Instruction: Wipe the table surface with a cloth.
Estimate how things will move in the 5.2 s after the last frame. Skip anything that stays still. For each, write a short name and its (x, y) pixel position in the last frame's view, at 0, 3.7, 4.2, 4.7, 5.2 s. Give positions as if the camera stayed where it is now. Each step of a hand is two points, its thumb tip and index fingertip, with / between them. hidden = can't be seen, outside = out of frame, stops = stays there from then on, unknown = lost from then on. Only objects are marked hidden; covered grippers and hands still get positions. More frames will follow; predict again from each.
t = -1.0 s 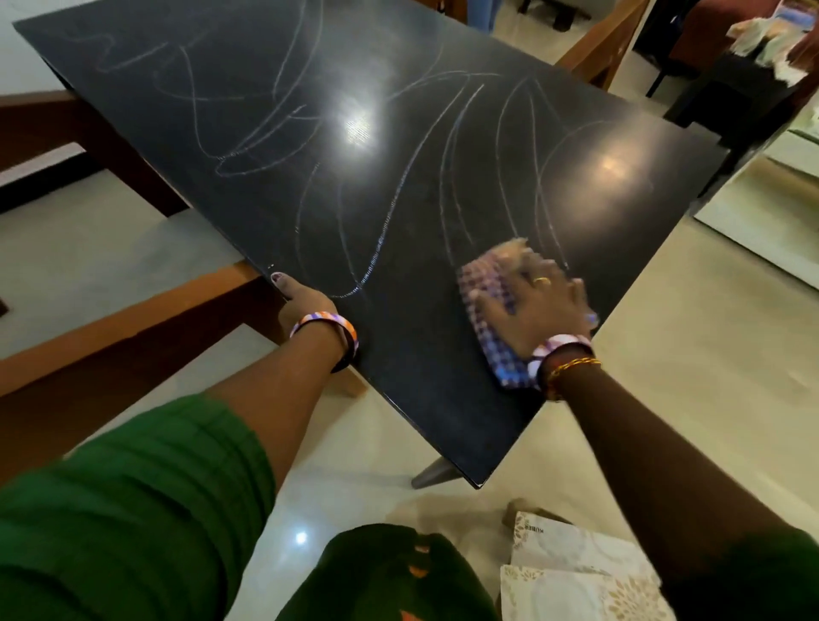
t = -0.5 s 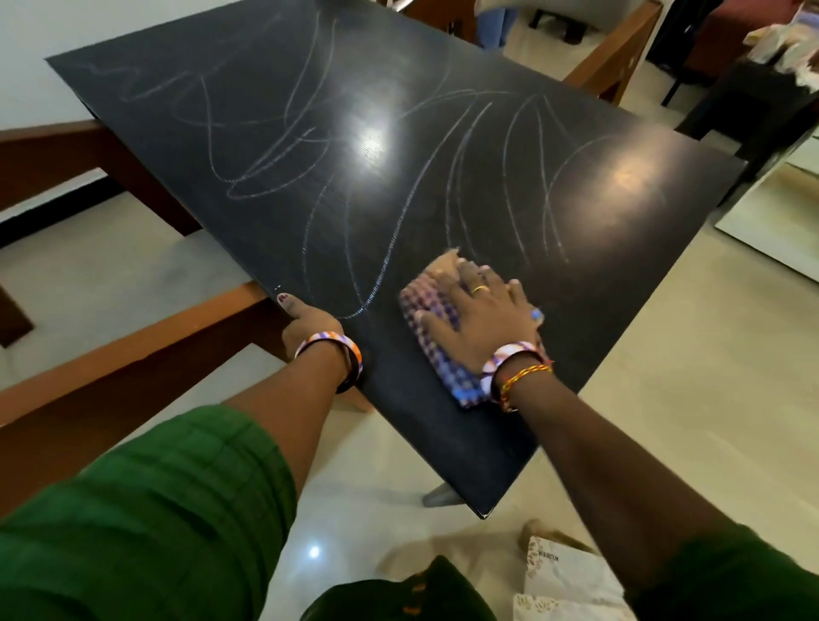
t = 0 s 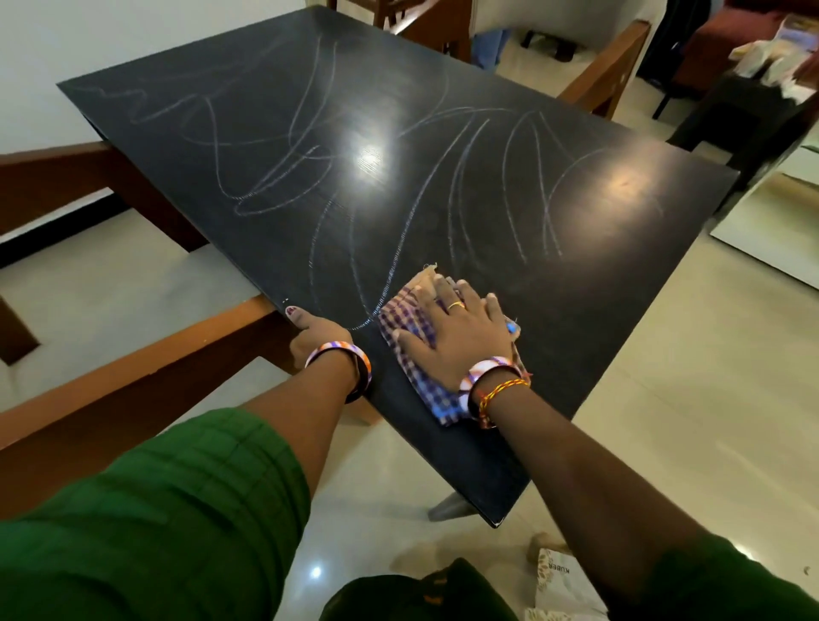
checkered cloth: (438, 343) (408, 413) (378, 361) (383, 323) (387, 293)
left hand: (288, 308)/(315, 337) (325, 309)/(344, 352) (266, 267)/(276, 284) unknown
right hand: (408, 326)/(427, 279) (376, 396)/(415, 398) (342, 333)/(394, 304) unknown

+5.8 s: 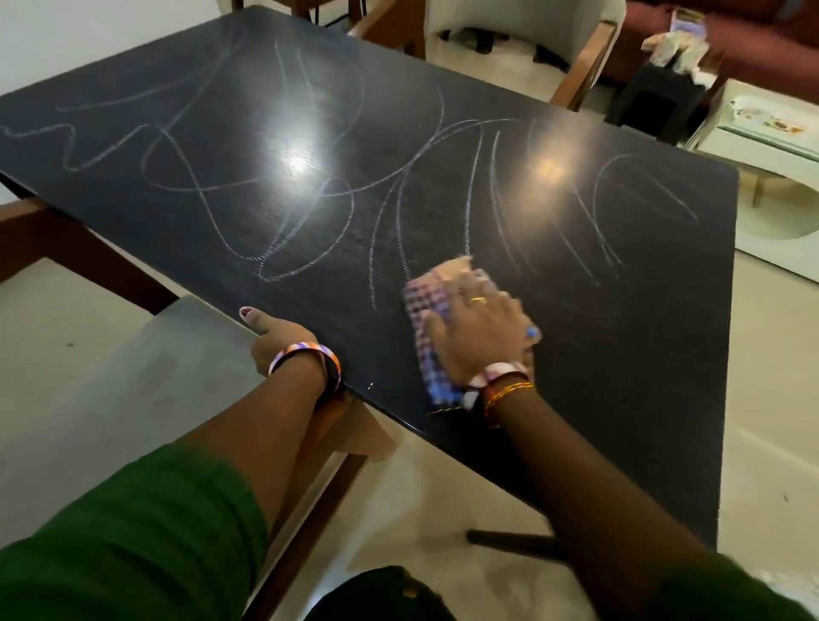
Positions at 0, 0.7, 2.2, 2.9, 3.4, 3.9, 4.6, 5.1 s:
checkered cloth: (458, 333) (373, 352) (384, 292) (359, 289) (502, 238) (456, 237) (345, 282) (478, 256)
left hand: (243, 310)/(279, 338) (243, 307)/(283, 339) (242, 308)/(280, 334) (243, 310)/(286, 335) (246, 310)/(290, 328) stops
right hand: (419, 316)/(436, 282) (337, 339)/(350, 299) (370, 270)/(380, 242) (325, 279)/(336, 245) (463, 220)/(490, 202) (427, 220)/(444, 200) (323, 268)/(332, 234) (451, 237)/(485, 220)

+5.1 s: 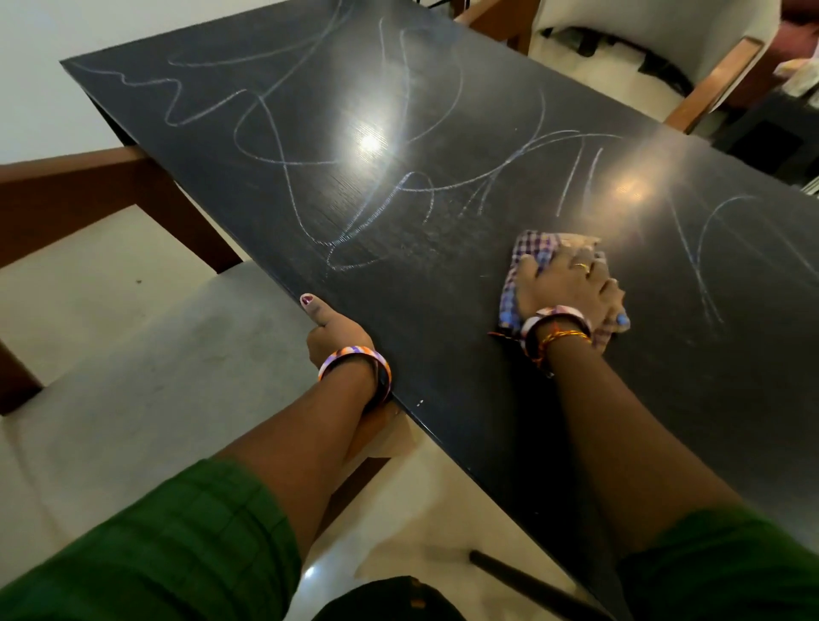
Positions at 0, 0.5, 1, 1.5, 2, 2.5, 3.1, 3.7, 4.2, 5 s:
checkered cloth: (555, 284) (508, 337) (432, 336) (520, 241) (532, 244) (376, 266) (422, 206) (413, 233) (368, 351) (451, 442)
left hand: (307, 294)/(346, 321) (307, 294)/(343, 323) (308, 296)/(340, 324) (308, 288)/(340, 315) (308, 294)/(342, 320) (307, 295)/(342, 323) (280, 296)/(352, 306) (304, 304)/(343, 308) (318, 320)/(351, 319) (333, 349)/(343, 336)
right hand: (530, 259)/(571, 246) (493, 325)/(501, 288) (401, 324)/(409, 287) (485, 217)/(515, 208) (506, 225)/(523, 222) (364, 242)/(373, 215) (381, 191)/(401, 169) (366, 216)/(390, 188) (332, 357)/(340, 310) (421, 446)/(412, 377)

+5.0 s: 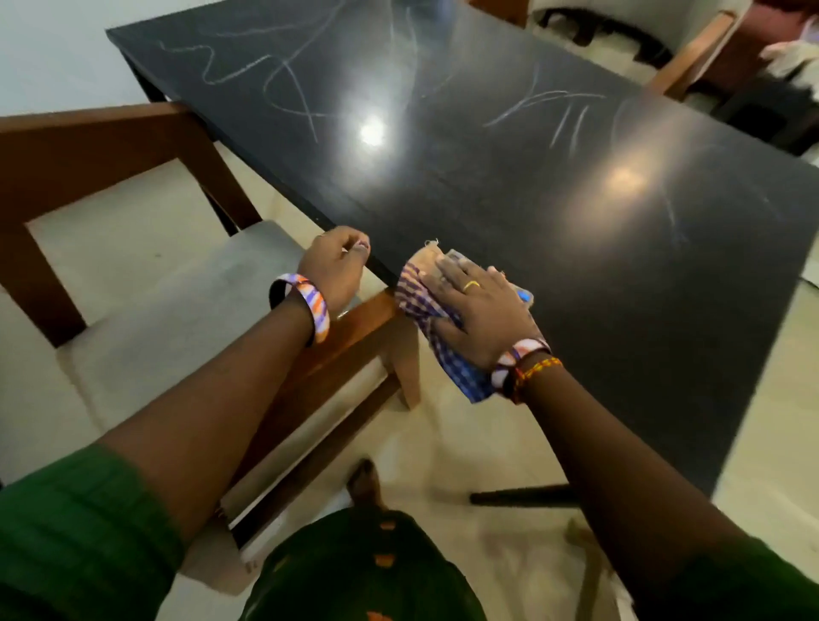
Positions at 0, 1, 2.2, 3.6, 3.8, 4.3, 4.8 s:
checkered cloth: (454, 318) (702, 358) (697, 282) (507, 135) (434, 145) (453, 235) (695, 317)
left hand: (359, 240)/(365, 237) (626, 307)/(617, 276) (539, 247)/(537, 234) (449, 159)/(442, 140) (387, 179)/(365, 152) (441, 257)/(423, 229) (525, 309)/(527, 265)
right hand: (430, 315)/(422, 271) (690, 326)/(706, 302) (682, 253)/(698, 239) (488, 117)/(499, 107) (412, 127)/(416, 110) (441, 224)/(433, 199) (678, 289)/(692, 275)

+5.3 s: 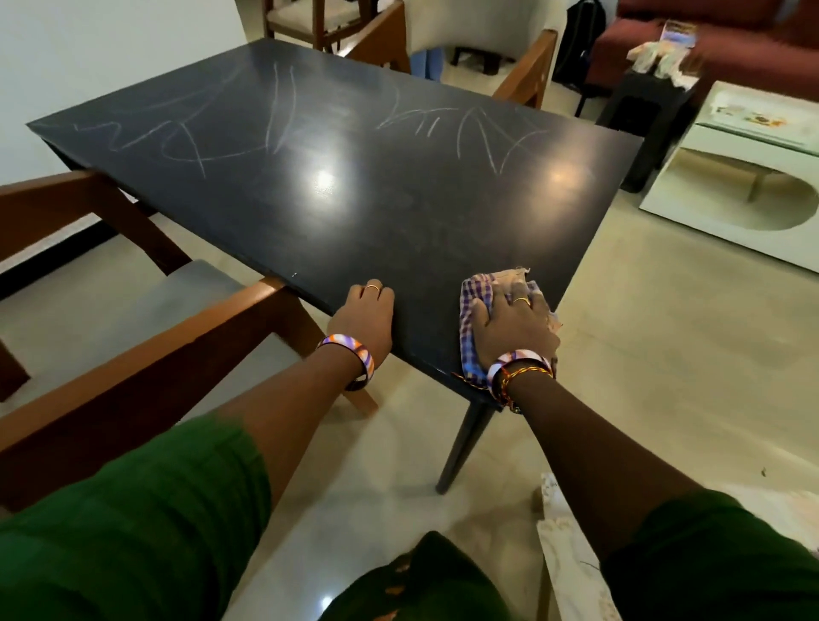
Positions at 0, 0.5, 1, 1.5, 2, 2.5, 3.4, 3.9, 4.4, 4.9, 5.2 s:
checkered cloth: (502, 324) (472, 372) (461, 282) (426, 231) (410, 209) (486, 166) (552, 132) (538, 170) (557, 173) (596, 146) (575, 174)
left hand: (388, 319)/(388, 291) (402, 338)/(392, 311) (402, 261)/(385, 269) (374, 234)/(354, 221) (366, 215)/(348, 206) (438, 188)/(413, 181) (458, 184)/(432, 181) (459, 183)/(434, 181) (487, 183)/(458, 179) (521, 174)/(488, 169) (537, 171)/(504, 162)
right hand: (478, 299)/(498, 281) (449, 347)/(461, 319) (438, 261)/(434, 241) (403, 216)/(399, 198) (385, 197)/(381, 180) (470, 156)/(458, 145) (538, 123)/(529, 116) (527, 161)/(507, 152) (547, 166)/(526, 160) (584, 135)/(573, 127) (567, 160)/(547, 151)

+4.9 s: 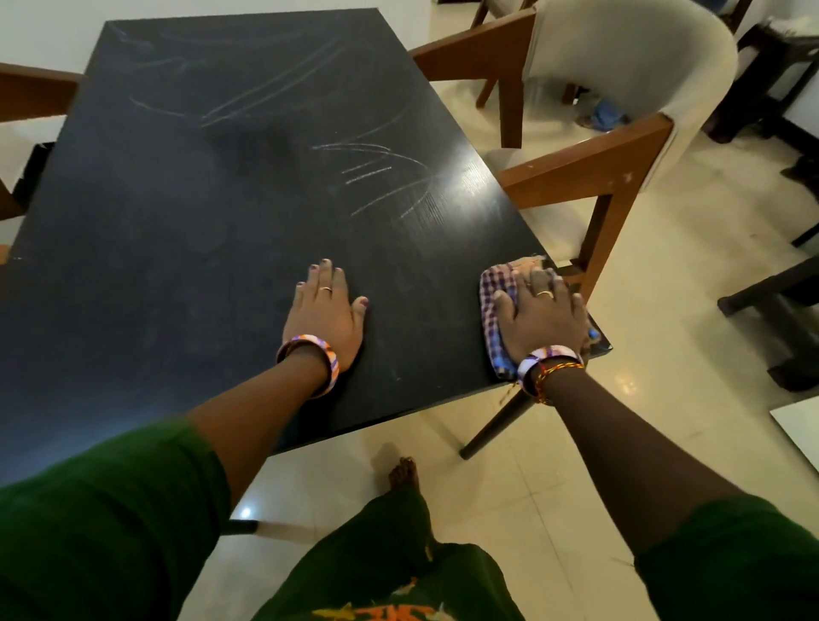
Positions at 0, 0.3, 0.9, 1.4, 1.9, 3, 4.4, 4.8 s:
checkered cloth: (529, 316) (440, 337) (549, 323) (496, 237) (463, 183) (445, 174) (410, 140) (338, 138)
left hand: (357, 293)/(332, 263) (384, 302)/(365, 266) (387, 273)/(373, 272) (340, 219)/(325, 212) (316, 190)/(299, 176) (298, 187)/(260, 182) (287, 181)/(258, 170) (283, 185)/(251, 171)
right hand: (505, 292)/(523, 271) (424, 314)/(434, 284) (525, 293)/(543, 272) (472, 215)/(480, 196) (438, 165)/(444, 150) (417, 166)/(419, 147) (385, 130)/(395, 118) (315, 127)/(321, 117)

